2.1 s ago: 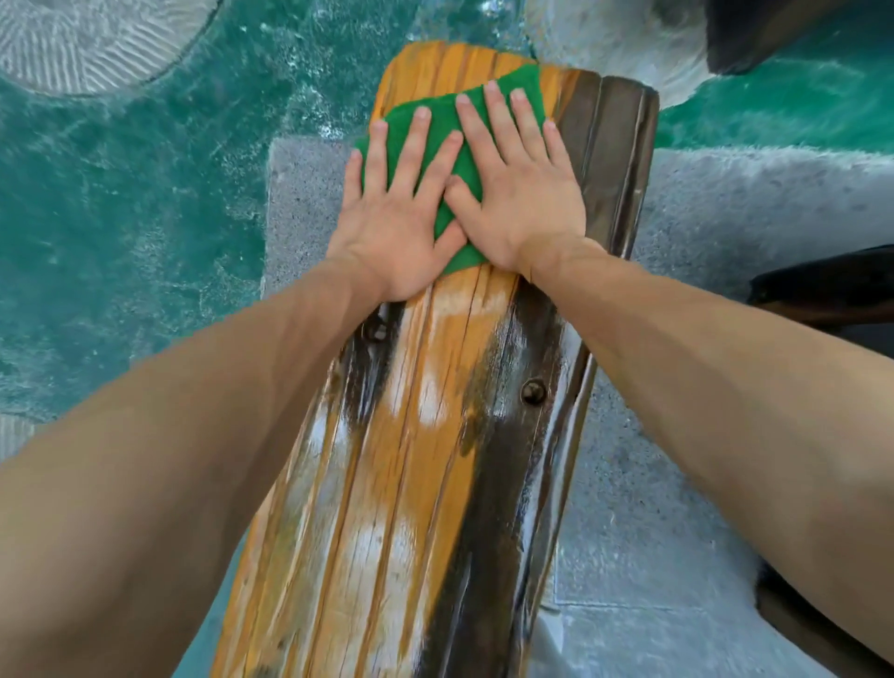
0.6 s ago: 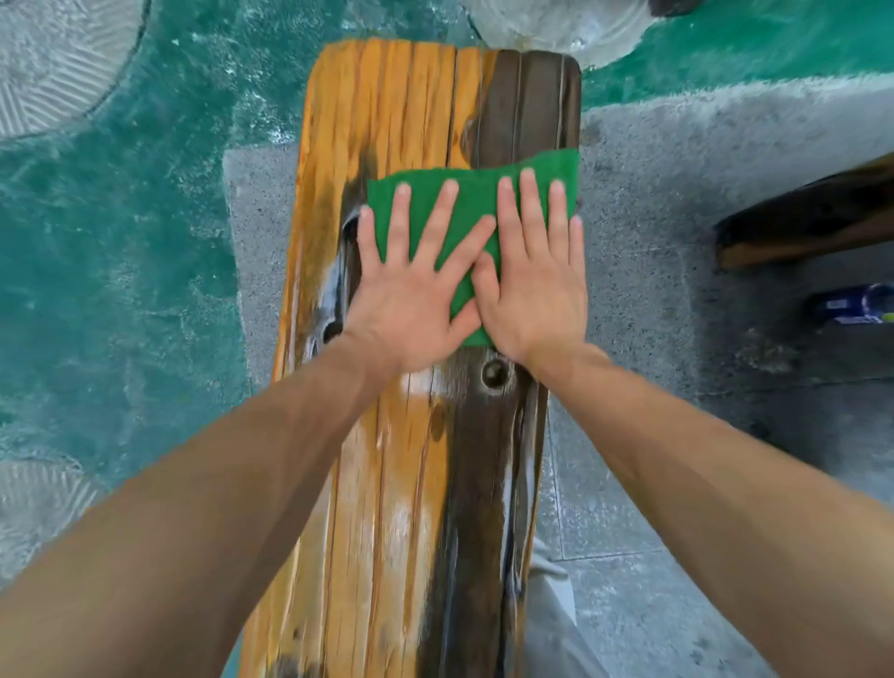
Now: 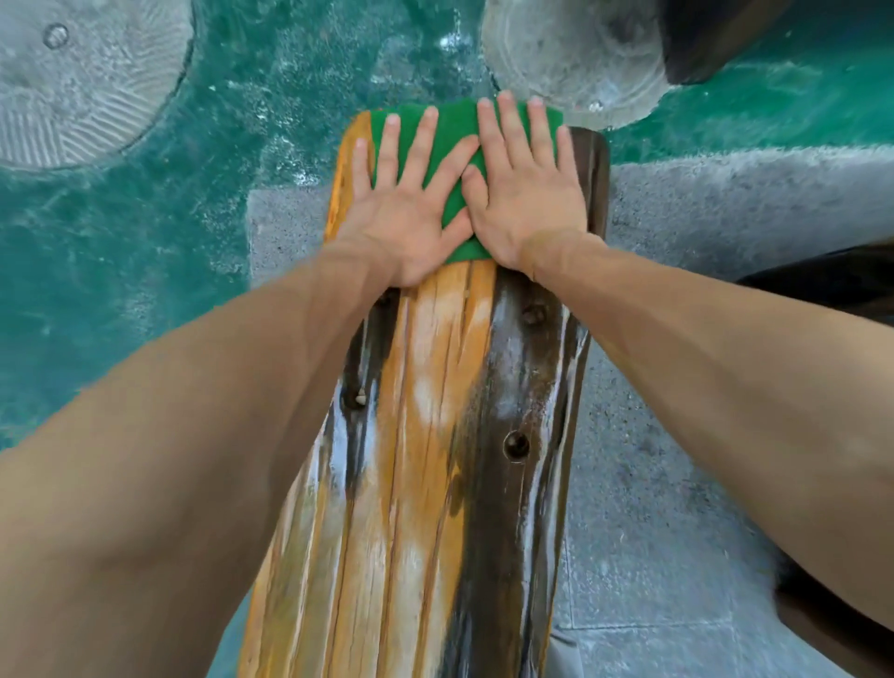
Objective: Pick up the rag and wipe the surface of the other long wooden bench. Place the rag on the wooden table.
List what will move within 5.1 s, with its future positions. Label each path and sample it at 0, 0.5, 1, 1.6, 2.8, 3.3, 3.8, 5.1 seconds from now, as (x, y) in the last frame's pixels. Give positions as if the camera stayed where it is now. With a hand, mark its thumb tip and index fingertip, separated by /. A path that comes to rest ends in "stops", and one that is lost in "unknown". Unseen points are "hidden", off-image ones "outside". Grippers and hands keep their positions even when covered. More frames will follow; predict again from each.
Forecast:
green rag: (458, 168) (391, 445) (400, 670) (485, 217) outside outside outside hidden
left hand: (471, 205)/(463, 138) (395, 534)/(377, 457) outside/(406, 665) (501, 270)/(488, 191) outside outside outside unknown
right hand: (476, 167)/(492, 105) (400, 497)/(416, 423) outside/(433, 642) (500, 237)/(519, 168) outside outside outside unknown

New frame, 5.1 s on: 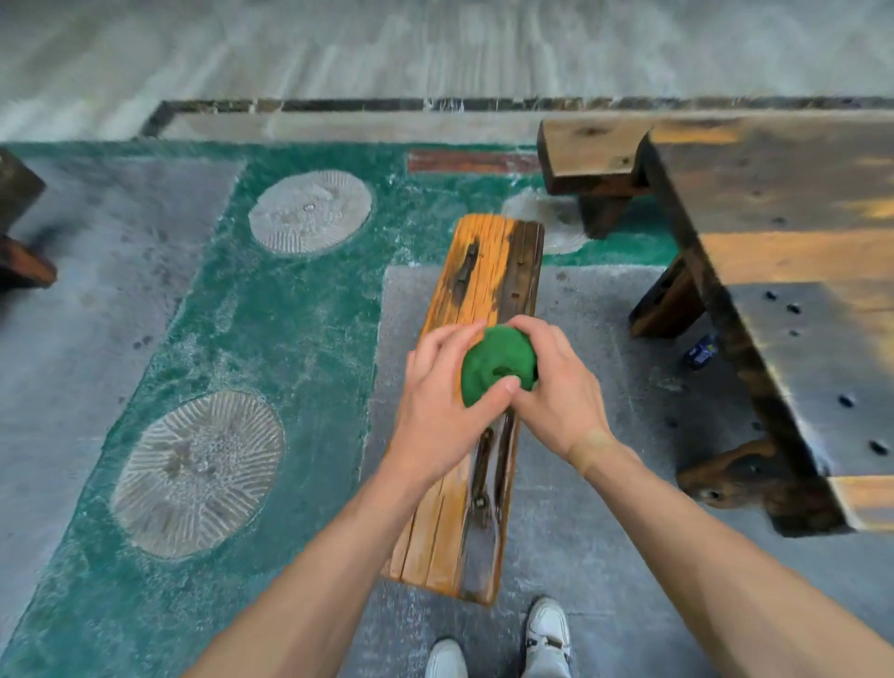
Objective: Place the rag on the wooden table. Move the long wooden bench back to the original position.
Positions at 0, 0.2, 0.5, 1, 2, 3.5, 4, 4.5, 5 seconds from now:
green rag: (497, 363) (563, 275) (756, 94) outside outside outside (860, 413) stops
left hand: (506, 376)/(485, 316) (499, 286)/(453, 186) (518, 43)/outside unknown
right hand: (504, 377)/(512, 320) (576, 284)/(604, 196) (830, 75)/outside unknown

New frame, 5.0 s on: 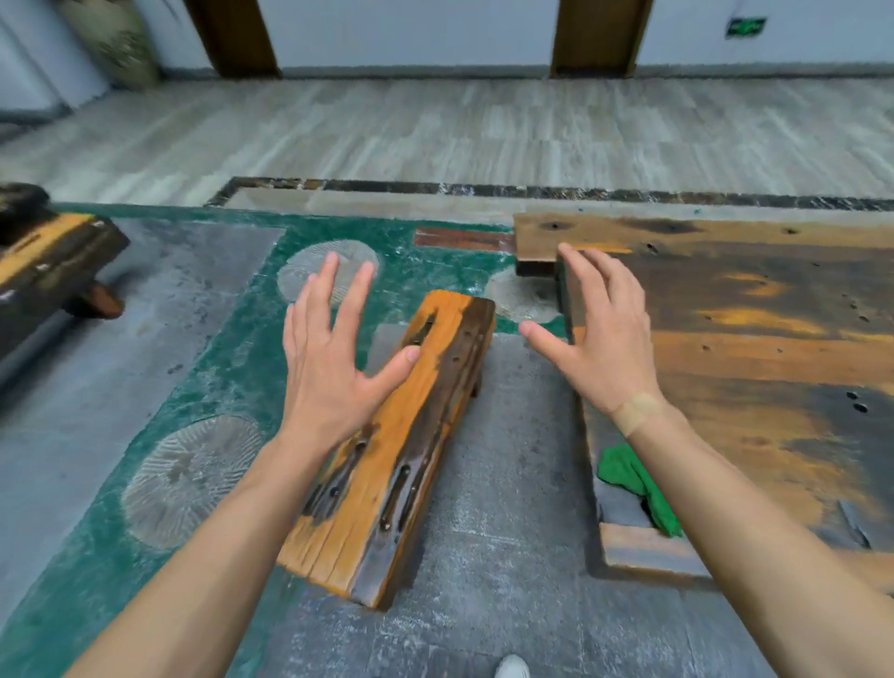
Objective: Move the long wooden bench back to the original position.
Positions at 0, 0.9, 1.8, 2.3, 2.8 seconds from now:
left hand: (399, 345)/(353, 266) (8, 385)/outside (148, 266)/(95, 191) (207, 311)/(187, 260) (259, 442)/(254, 418)
right hand: (515, 322)/(554, 246) (199, 325)/(238, 231) (269, 259)/(322, 192) (316, 340)/(374, 298) (362, 486)/(394, 465)

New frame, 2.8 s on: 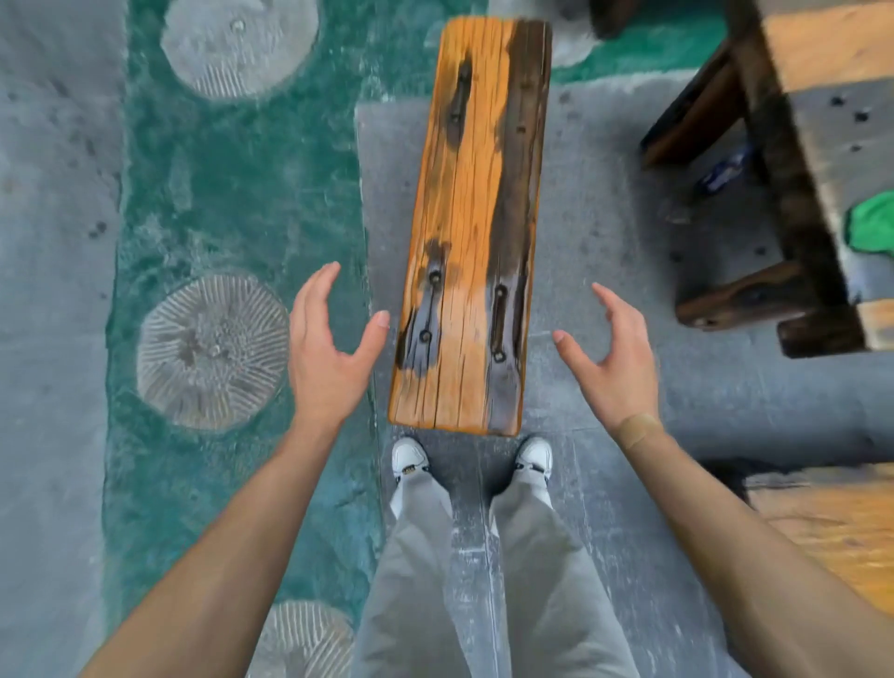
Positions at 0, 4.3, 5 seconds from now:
backless orange and dark wooden bench: (472, 217) (508, 229) (526, 223)
left hand: (377, 315)/(337, 277) (457, 379)/(483, 391) (575, 133)/outside
right hand: (556, 337)/(589, 295) (593, 375)/(579, 381) (752, 129)/(814, 49)

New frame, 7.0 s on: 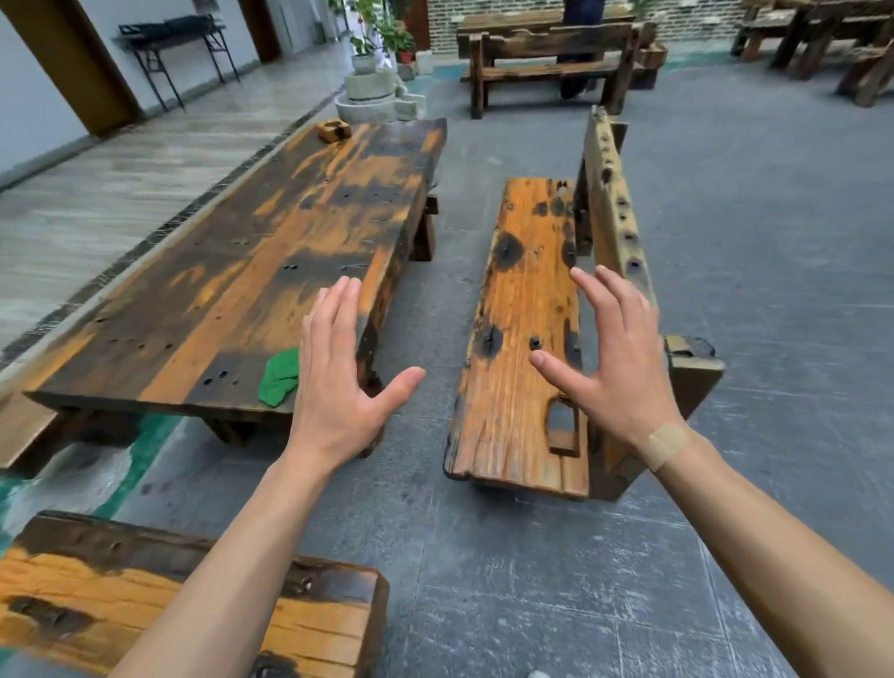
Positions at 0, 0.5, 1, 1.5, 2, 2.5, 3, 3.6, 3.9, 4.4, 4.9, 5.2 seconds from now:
left hand: (419, 358)/(356, 281) (446, 342)/(398, 282) (392, 282)/(363, 244) (415, 222)/(393, 189) (453, 183)/(434, 153) (466, 155)/(456, 133) (439, 135)/(432, 121) (444, 125)/(438, 110) (442, 116)/(434, 100) (434, 82)/(426, 73) (448, 69)/(440, 62) (453, 54)/(445, 47)
right hand: (540, 349)/(581, 271) (546, 338)/(579, 277) (465, 278)/(496, 234) (482, 223)/(513, 184) (508, 189)/(537, 161) (510, 166)/(539, 144) (468, 138)/(493, 120) (477, 137)/(501, 116) (472, 122)/(493, 103) (455, 84)/(472, 68) (470, 74)/(483, 61) (483, 58)/(496, 47)

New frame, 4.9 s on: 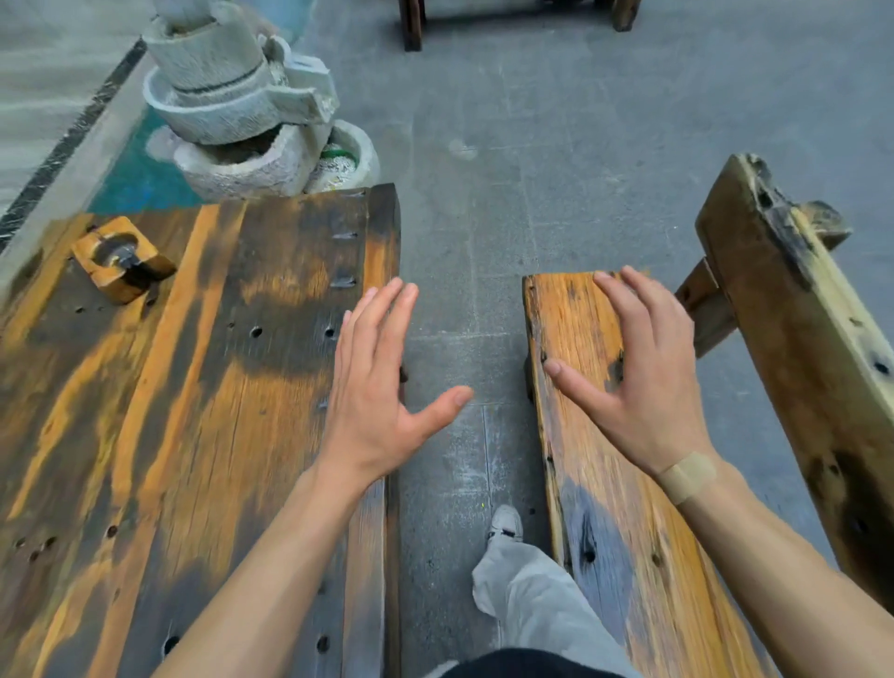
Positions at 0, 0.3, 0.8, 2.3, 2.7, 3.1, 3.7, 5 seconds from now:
left hand: (465, 375)/(408, 287) (457, 230)/(406, 164) (432, 72)/(401, 31) outside outside outside outside (667, 235)/(663, 246)
right hand: (556, 357)/(604, 278) (580, 220)/(620, 157) (527, 75)/(560, 30) (769, 10)/(839, 6) (692, 21)/(721, 19) (599, 15)/(597, 11) (604, 18)/(597, 20) (553, 253)/(534, 272)

